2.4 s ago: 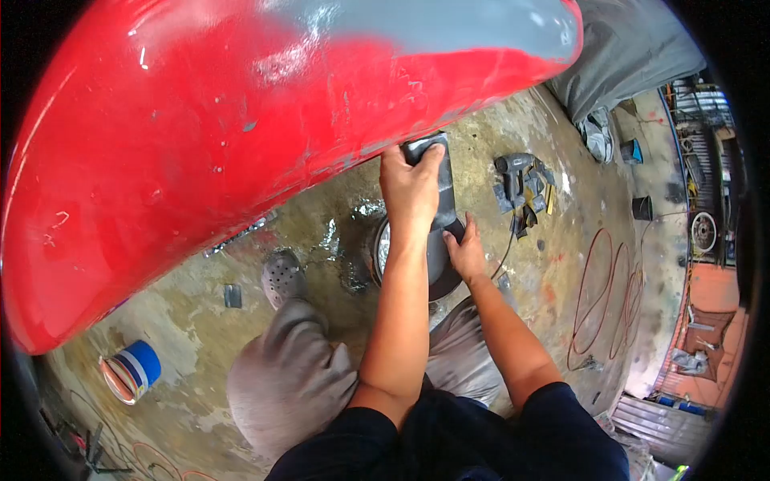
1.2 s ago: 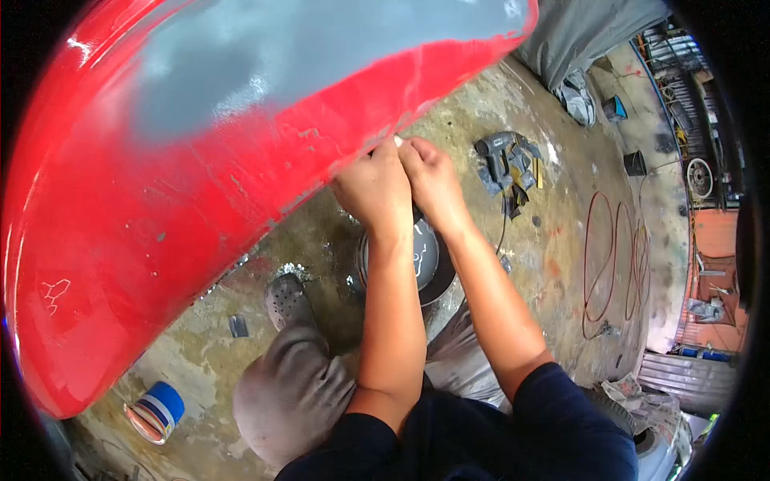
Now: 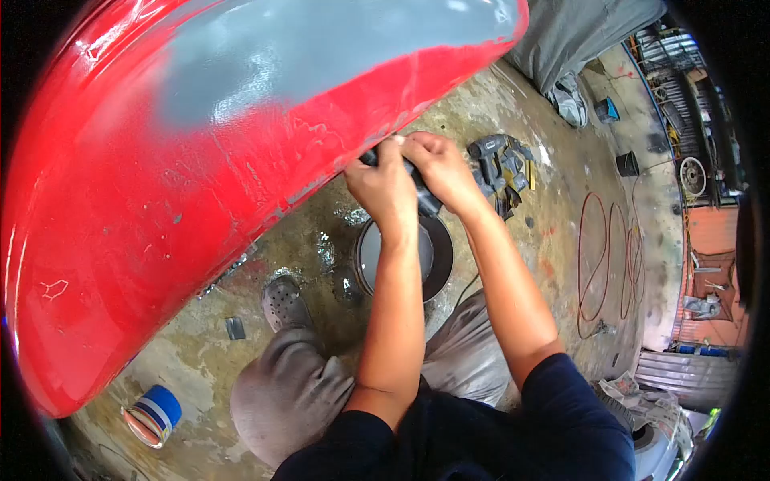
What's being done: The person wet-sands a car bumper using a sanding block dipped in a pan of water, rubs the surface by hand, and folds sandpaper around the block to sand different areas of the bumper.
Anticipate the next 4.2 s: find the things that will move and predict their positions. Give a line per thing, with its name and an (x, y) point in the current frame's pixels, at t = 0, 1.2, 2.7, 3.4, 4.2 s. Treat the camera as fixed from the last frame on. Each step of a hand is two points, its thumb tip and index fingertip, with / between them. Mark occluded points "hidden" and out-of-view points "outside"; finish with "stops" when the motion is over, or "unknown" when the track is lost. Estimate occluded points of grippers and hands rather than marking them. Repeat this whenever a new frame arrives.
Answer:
yellow sanding block with black sandpaper: (415, 183) (418, 182) (377, 258) (382, 254) hidden
left hand: (388, 129)/(377, 121) (396, 136)/(375, 124) (401, 160)/(376, 136) (415, 162)/(380, 120) (432, 183)/(426, 175)
right hand: (397, 135)/(396, 157) (404, 140)/(400, 157) (449, 168)/(430, 173) (378, 275)/(391, 250) (430, 233)/(427, 227)

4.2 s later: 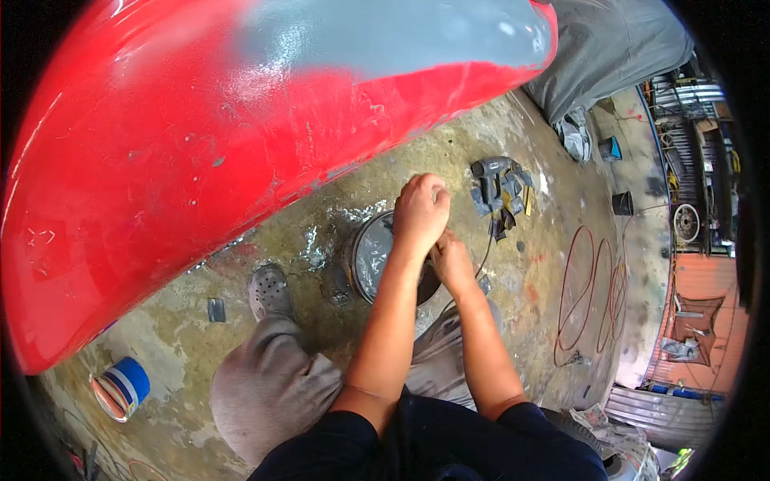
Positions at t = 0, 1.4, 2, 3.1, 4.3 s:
left hand: (440, 192)/(435, 183) (405, 156)/(405, 126) (405, 163)/(406, 134) (403, 161)/(407, 132) (410, 154)/(412, 124)
right hand: (429, 240)/(427, 235) (433, 162)/(437, 143) (438, 161)/(431, 136) (438, 149)/(441, 143) (446, 153)/(447, 137)

